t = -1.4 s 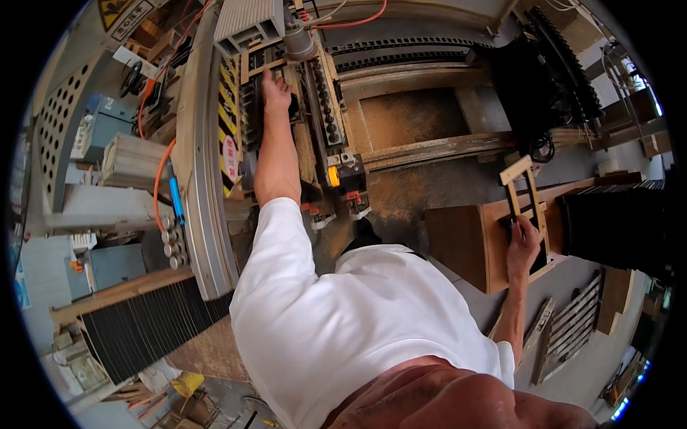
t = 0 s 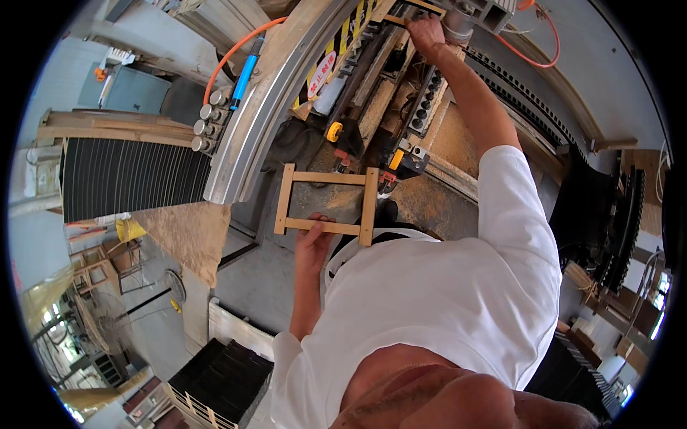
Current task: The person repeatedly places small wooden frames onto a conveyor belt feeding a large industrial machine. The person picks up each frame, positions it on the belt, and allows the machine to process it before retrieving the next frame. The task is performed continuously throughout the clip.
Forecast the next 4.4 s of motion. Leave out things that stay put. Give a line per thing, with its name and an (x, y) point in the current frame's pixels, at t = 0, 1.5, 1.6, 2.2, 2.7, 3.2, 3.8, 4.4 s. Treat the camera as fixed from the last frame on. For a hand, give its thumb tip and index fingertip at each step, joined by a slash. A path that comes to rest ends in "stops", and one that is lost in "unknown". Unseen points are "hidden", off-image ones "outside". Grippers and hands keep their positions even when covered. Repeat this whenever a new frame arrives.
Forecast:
small wooden frame: (326, 204) (144, 268) (107, 263) (66, 150) (63, 152) hidden hidden hidden
small wooden frame: hidden hidden hidden hidden hidden hidden (494, 334) (526, 267)
left hand: (319, 224)/(319, 215) (147, 306)/(141, 293) (110, 300)/(105, 287) (55, 173)/(54, 181) (69, 161)/(66, 155) (214, 236)/(221, 233) (394, 192)/(396, 185) (414, 18)/(410, 27)
right hand: (418, 30)/(407, 22) (380, 23)/(375, 13) (364, 47)/(359, 37) (387, 187)/(388, 177) (392, 208)/(394, 199) (499, 298)/(512, 296) (479, 337)/(488, 333) (503, 298)/(515, 292)

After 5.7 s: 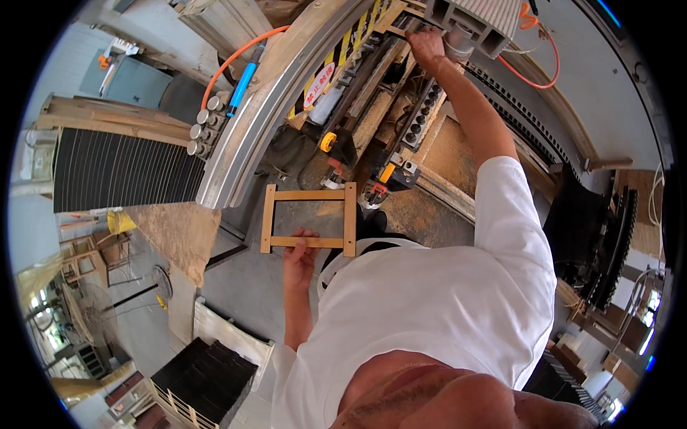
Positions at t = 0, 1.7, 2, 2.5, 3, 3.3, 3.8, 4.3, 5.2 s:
small wooden frame: (309, 219) (45, 174) (60, 142) (51, 161) (51, 149) (55, 134) hidden hidden hidden
small wooden frame: (419, 24) (428, 22) (428, 22) (428, 22) (428, 22) (428, 22) (428, 22) (428, 22) (406, 108)
small wooden frame: hidden hidden hidden hidden hidden hidden (472, 354) (473, 346) (456, 112)
left hand: (303, 240)/(302, 230) (39, 193)/(44, 188) (49, 163)/(52, 169) (56, 163)/(52, 149) (74, 161)/(61, 123) (73, 154)/(57, 124) (278, 224)/(282, 218) (368, 154)/(370, 148) (392, 120)/(397, 117)
right hand: (418, 42)/(408, 34) (346, 163)/(346, 153) (374, 202)/(378, 193) (366, 212)/(369, 204) (371, 228)/(373, 223) (382, 237)/(384, 231) (469, 302)/(480, 299) (456, 348)/(461, 347) (453, 149)/(452, 136)

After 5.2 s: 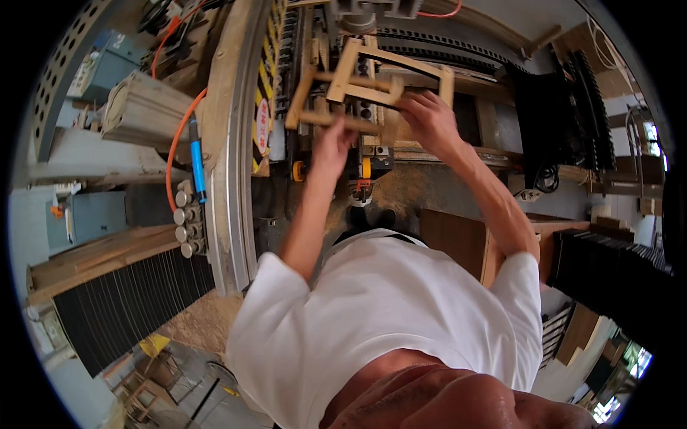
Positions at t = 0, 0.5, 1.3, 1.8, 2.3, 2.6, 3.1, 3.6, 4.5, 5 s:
small wooden frame: (343, 102) (331, 219) (300, 264) (254, 326) (113, 414) (65, 336) (59, 333) hidden hidden hidden
small wooden frame: (392, 80) (315, 46) (310, 20) (307, 14) (312, 21) stops
small wooden frame: hidden hidden hidden hidden hidden hidden (524, 277) (524, 277) (535, 258) (513, 196)
left hand: (338, 119)/(341, 114) (330, 245)/(330, 235) (308, 278)/(304, 274) (272, 350)/(260, 344) outside/(121, 425) (64, 357)/(64, 351) (68, 341)/(58, 334) unknown
right hand: (408, 114)/(400, 103) (325, 60)/(310, 57) (319, 33)/(307, 29) (312, 28)/(307, 29) (268, 109)/(260, 95) (327, 200)/(321, 191) (388, 212)/(388, 201) (453, 221)/(453, 213) (522, 264)/(526, 259) (504, 231)/(507, 220)

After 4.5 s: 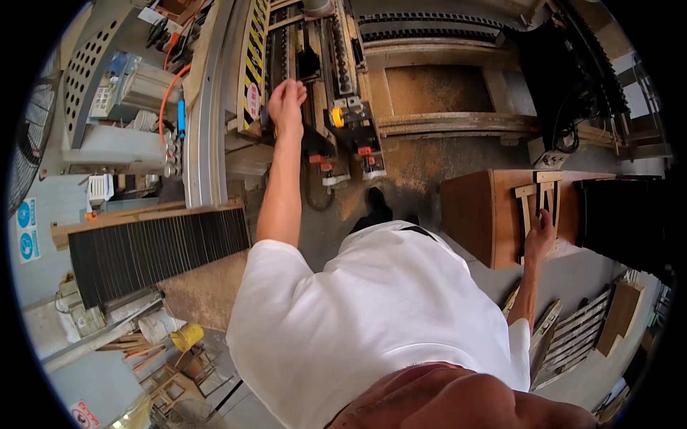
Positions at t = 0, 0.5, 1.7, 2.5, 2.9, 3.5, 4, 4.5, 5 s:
small wooden frame: (290, 13) (292, 17) (305, 195) (308, 202) (299, 205) (231, 263) (97, 334) (72, 272) (65, 255)
small wooden frame: (549, 204) (482, 109) (294, 44) (284, 13) (284, 23) (290, 7) (283, 14) stops
left hand: (292, 82)/(293, 80) (291, 18)/(298, 26) (319, 219)/(316, 212) (320, 216)/(318, 215) (312, 218)/(308, 217) (254, 287)/(246, 285) (102, 356)/(100, 350) (69, 290)/(76, 297) (76, 262)/(74, 260)
right hand: (538, 217)/(542, 211) (491, 157)/(490, 143) (305, 63)/(288, 61) (296, 25)/(287, 25) (295, 24)/(291, 25) (294, 18)/(292, 16) (250, 50)/(247, 45) (360, 109)/(359, 102) (409, 142)/(410, 138)

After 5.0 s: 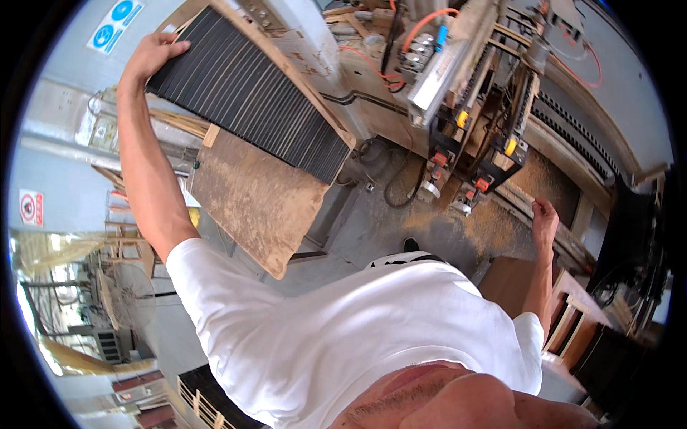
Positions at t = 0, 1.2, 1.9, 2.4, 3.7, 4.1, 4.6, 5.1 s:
small wooden frame: (509, 41) (509, 41) (511, 60) (476, 149) (389, 185) (244, 182) (148, 74) (173, 31)
small wooden frame: (567, 327) (585, 311) (582, 132) (509, 65) (502, 39) (508, 38) stops
left hand: (187, 44)/(181, 44) (497, 105)/(496, 104) (506, 64)/(506, 65) (453, 177)/(452, 168) (381, 221)/(367, 213) (222, 232)/(215, 223) (126, 82)/(130, 86) (181, 35)/(175, 38)
right hand: (536, 203)/(537, 201) (568, 318)/(573, 315) (575, 167)/(576, 157) (505, 84)/(497, 74) (503, 49)/(498, 47) (497, 43)/(494, 35) (492, 116)/(491, 109) (516, 182)/(516, 177)

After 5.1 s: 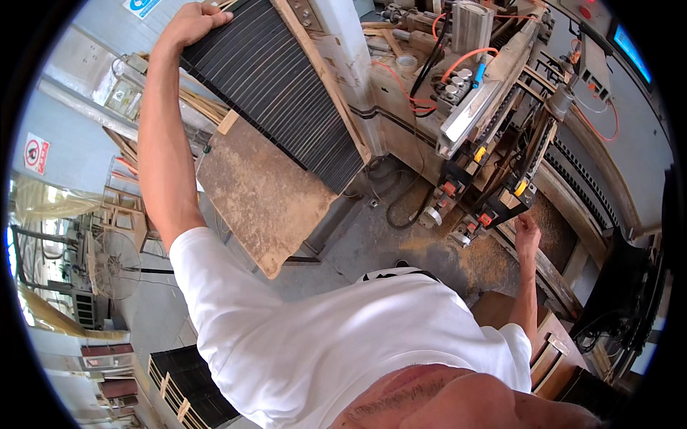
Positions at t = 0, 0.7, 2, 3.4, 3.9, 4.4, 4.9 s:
small wooden frame: (220, 9) outside hidden hidden hidden hidden hidden
small wooden frame: (535, 86) (535, 86) (530, 89) (415, 231) (406, 225) (290, 214) (159, 56)
small wooden frame: (550, 361) (550, 361) (578, 325) (533, 84) (531, 83) (531, 83) (535, 96)
left hand: (228, 15)/(220, 16) (240, 21)/outside (533, 92)/(523, 94) (412, 242)/(408, 238) (406, 239)/(398, 235) (284, 252)/(267, 242) (134, 67)/(137, 66)
right hand: (519, 221)/(520, 216) (531, 279)/(531, 277) (563, 335)/(571, 327) (532, 96)/(525, 89) (530, 95)/(522, 88) (527, 92)/(526, 86) (517, 133)/(517, 124)

